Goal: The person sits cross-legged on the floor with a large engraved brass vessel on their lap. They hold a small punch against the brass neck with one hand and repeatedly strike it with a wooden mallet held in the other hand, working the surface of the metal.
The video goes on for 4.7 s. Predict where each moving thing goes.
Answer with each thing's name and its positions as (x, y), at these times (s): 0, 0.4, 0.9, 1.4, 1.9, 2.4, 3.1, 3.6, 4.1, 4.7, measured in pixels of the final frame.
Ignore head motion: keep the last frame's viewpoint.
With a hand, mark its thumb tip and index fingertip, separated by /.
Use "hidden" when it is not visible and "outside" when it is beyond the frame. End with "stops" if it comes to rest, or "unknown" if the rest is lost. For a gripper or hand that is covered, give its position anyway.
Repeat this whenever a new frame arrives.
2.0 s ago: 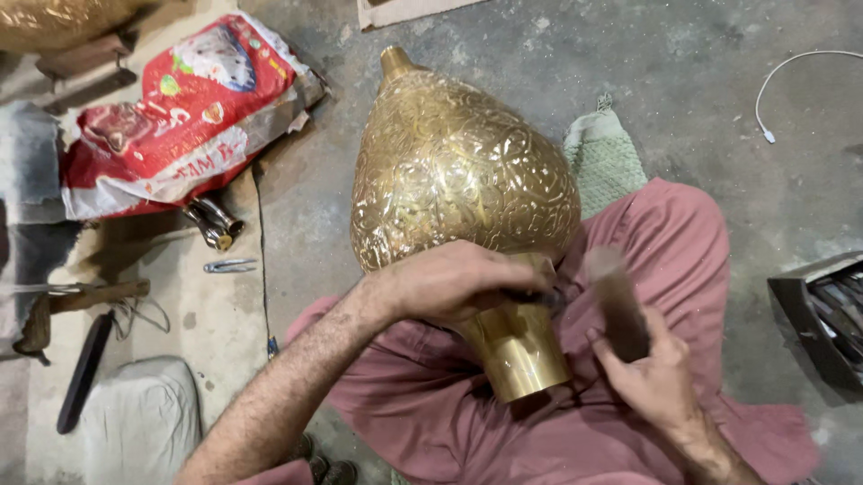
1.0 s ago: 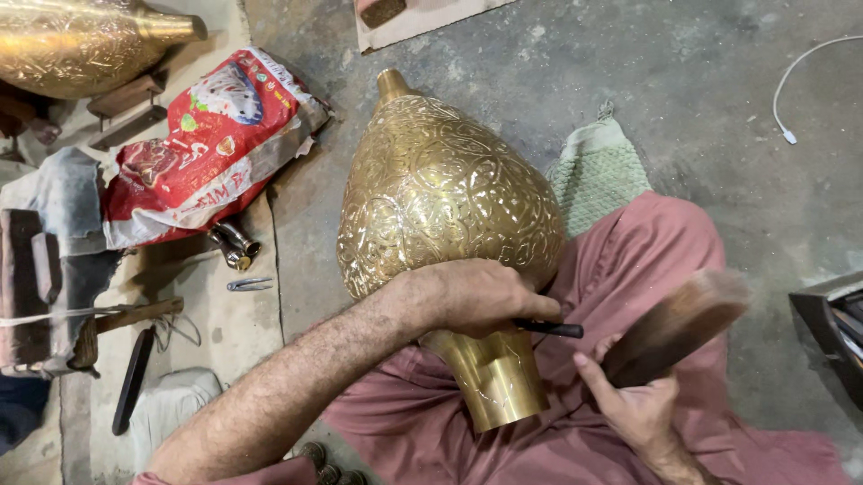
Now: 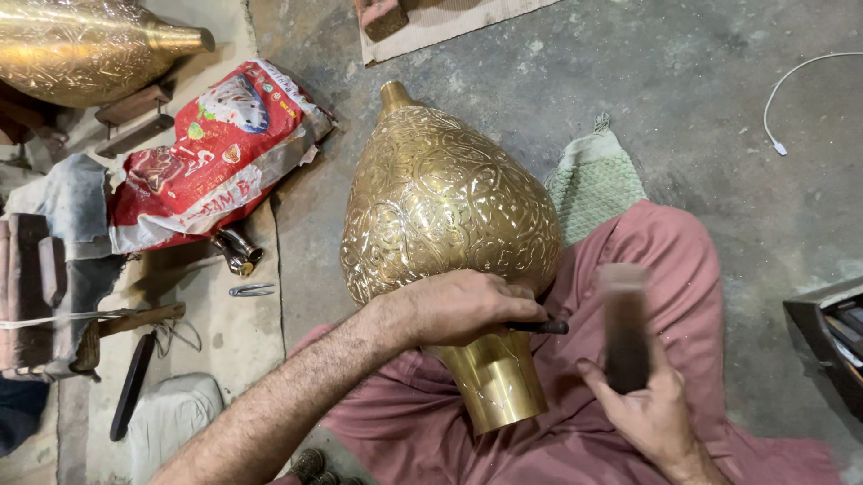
dark wooden mallet stick: (626, 334) (630, 329) (620, 320) (617, 317) (599, 308) (620, 351) (607, 384) (604, 403) (600, 379) (597, 358)
small dark metal punch: (539, 326) (531, 315) (525, 311) (510, 310) (504, 310) (516, 332) (509, 363) (505, 365) (506, 361) (502, 346)
left hand: (509, 324)/(547, 314) (497, 325)/(538, 306) (495, 327)/(530, 298) (494, 338)/(520, 294) (486, 337)/(513, 296) (478, 339)/(523, 322) (484, 349)/(518, 360) (479, 348)/(515, 361) (479, 345)/(513, 358) (476, 336)/(516, 334)
right hand: (585, 368)/(611, 344) (595, 369)/(620, 338) (607, 358)/(628, 331) (622, 357)/(636, 325) (605, 349)/(622, 318) (584, 380)/(607, 352) (569, 388)/(592, 375) (559, 394)/(585, 374) (564, 384)/(585, 372) (570, 380)/(605, 350)

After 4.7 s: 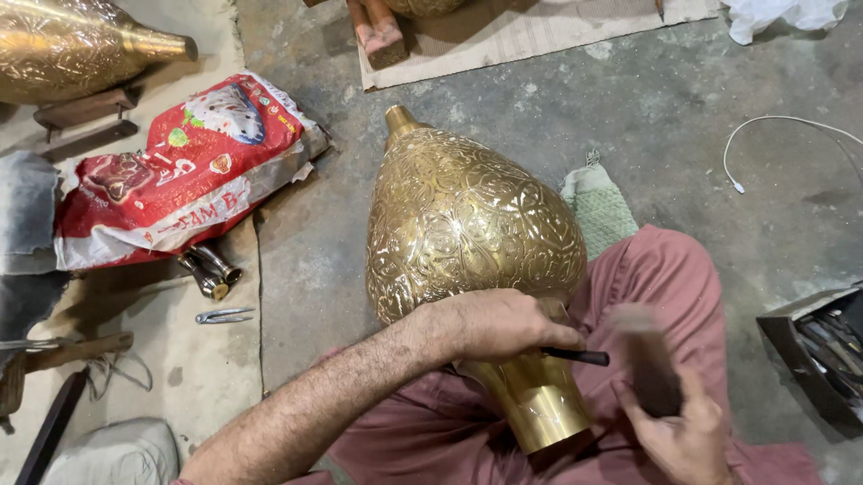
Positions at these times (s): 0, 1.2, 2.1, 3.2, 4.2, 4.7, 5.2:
dark wooden mallet stick: (650, 366) (650, 342) (642, 283) (582, 235) (536, 235) (560, 246) (565, 244)
small dark metal punch: (574, 354) (557, 339) (516, 330) (491, 326) (482, 322) stops
left hand: (547, 345)/(587, 342) (522, 350)/(564, 327) (509, 355)/(526, 311) (496, 348)/(477, 308) (497, 346)/(472, 316) stops
right hand: (624, 390)/(658, 358) (646, 364)/(665, 339) (669, 316)/(649, 265) (618, 256)/(614, 235) (580, 237)/(565, 223) (599, 236)/(592, 223) (610, 240)/(586, 217)

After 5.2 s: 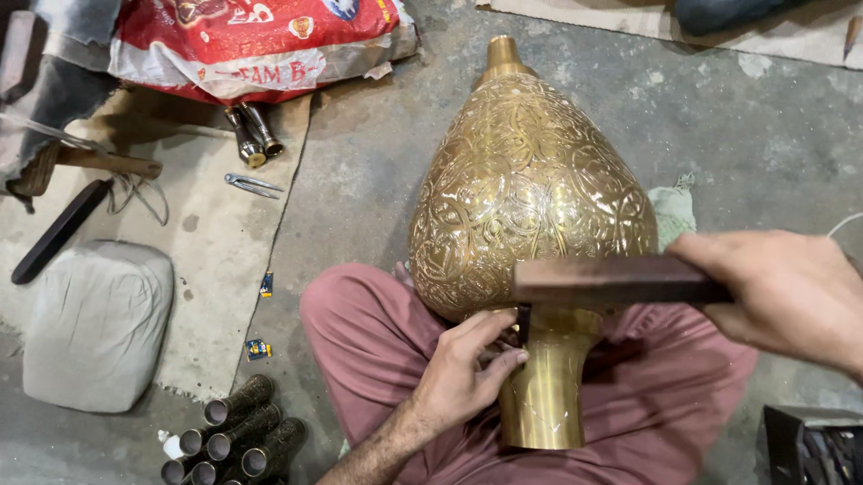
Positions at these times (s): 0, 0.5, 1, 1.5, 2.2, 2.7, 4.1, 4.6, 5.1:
dark wooden mallet stick: (641, 280) (627, 277) (636, 268) (627, 265) (658, 287) (650, 302) (482, 264) (509, 285) (484, 279)
small dark metal punch: (523, 326) (521, 327) (522, 329) (521, 333) (527, 345) (526, 352) (466, 344) (475, 341) (473, 344)
left hand: (524, 357)/(514, 315) (523, 360)/(515, 317) (522, 359)/(512, 315) (518, 368)/(513, 322) (513, 377)/(517, 335) (513, 383)/(525, 342) (481, 369)/(474, 343) stops
right hand: (694, 299)/(679, 263) (676, 307)/(652, 266) (651, 305)/(646, 275) (640, 321)/(619, 279) (654, 339)/(644, 291) (672, 349)/(652, 291) (519, 266)/(531, 237) (556, 272)/(542, 251) (538, 270)/(531, 246)

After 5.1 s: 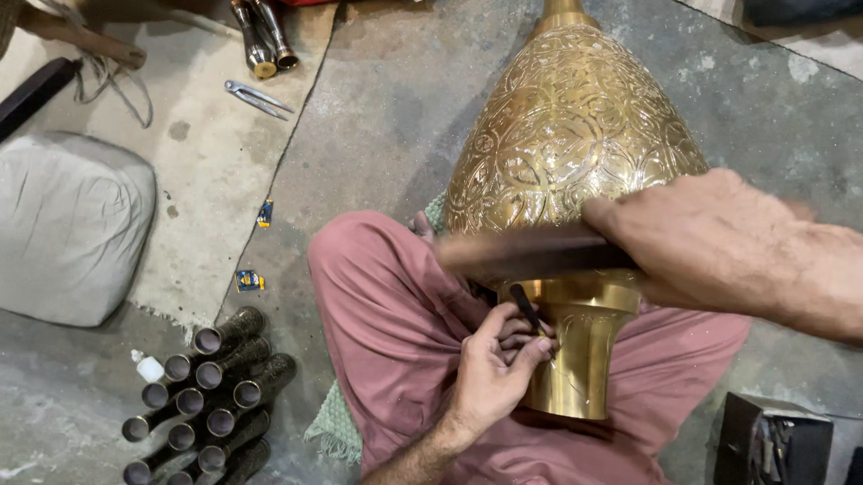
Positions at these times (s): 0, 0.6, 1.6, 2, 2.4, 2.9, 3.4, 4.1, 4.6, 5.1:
dark wooden mallet stick: (566, 251) (568, 265) (564, 277) (540, 273) (539, 277) (523, 277) (531, 317) (566, 286) (656, 290) (663, 292)
small dark metal punch: (530, 314) (528, 328) (527, 336) (524, 341) (524, 346) (527, 356) (530, 363) (543, 348) (579, 341) (597, 338)
left hand: (541, 343)/(530, 309) (546, 353)/(524, 319) (553, 357)/(527, 331) (553, 363)/(529, 343) (552, 370)/(532, 350) (557, 372)/(530, 358) (559, 379)/(535, 363) (570, 374)/(551, 357) (592, 367)/(580, 341) (606, 371)/(597, 335)
right hand: (637, 251)/(627, 225) (620, 262)/(605, 238) (603, 259)/(588, 243) (600, 269)/(590, 253) (601, 274)/(582, 258) (586, 270)/(557, 248) (592, 295)/(579, 282) (639, 286)/(610, 265) (727, 289)/(701, 267) (741, 312)/(713, 278)

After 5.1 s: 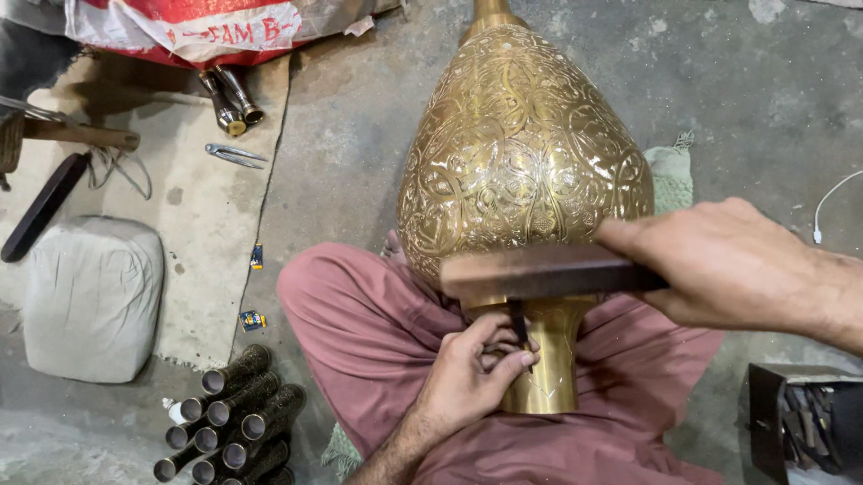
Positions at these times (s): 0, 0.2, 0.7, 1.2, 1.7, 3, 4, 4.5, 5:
dark wooden mallet stick: (573, 269) (570, 269) (540, 253) (533, 274) (550, 295) (610, 268) (571, 250) (551, 269) (537, 289)
small dark metal punch: (519, 325) (513, 326) (502, 338) (498, 343) (512, 356) (507, 336) (507, 327) (491, 342) (494, 352)
left hand: (528, 356)/(521, 322) (527, 359)/(518, 331) (525, 365)/(512, 339) (528, 368)/(511, 346) (533, 375)/(516, 350) (529, 364)/(518, 342) (514, 359)/(512, 321) (510, 366)/(497, 332) (513, 371)/(502, 352)
right hand: (646, 277)/(619, 246) (654, 272)/(626, 248) (614, 268)/(592, 249) (611, 261)/(575, 243) (605, 268)/(566, 250) (668, 283)/(635, 255) (624, 291)/(622, 268) (609, 282)/(607, 267) (603, 283)/(551, 248)

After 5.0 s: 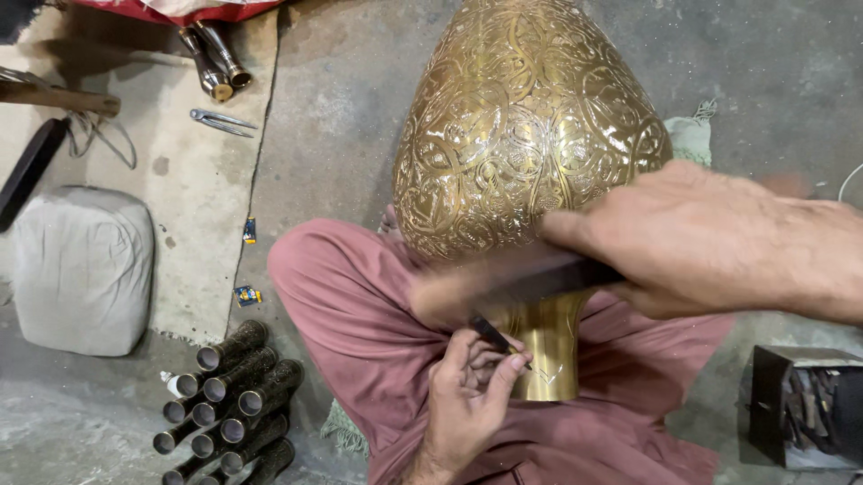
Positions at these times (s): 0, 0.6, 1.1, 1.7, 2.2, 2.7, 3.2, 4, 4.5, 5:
dark wooden mallet stick: (546, 273) (535, 244) (562, 277) (538, 267) (560, 280) (569, 277) (559, 252) (586, 243) (699, 294) (662, 285)
small dark metal punch: (496, 338) (494, 332) (503, 343) (499, 337) (511, 344) (513, 344) (519, 353) (517, 342) (574, 277) (552, 318)
left hand: (517, 358)/(505, 338) (521, 361)/(504, 326) (527, 363)/(507, 329) (529, 365)/(507, 330) (537, 367)/(516, 331) (542, 369)/(521, 336) (544, 374)/(519, 337) (541, 369)/(524, 334) (580, 306)/(581, 266) (574, 319)/(560, 297)
right hand: (620, 269)/(564, 228) (615, 280)/(588, 232) (603, 270)/(573, 235) (596, 269)/(573, 231) (607, 271)/(583, 240) (631, 256)/(591, 235) (637, 261)/(594, 228) (656, 293)/(635, 245) (659, 335)/(664, 317) (701, 325)/(709, 283)

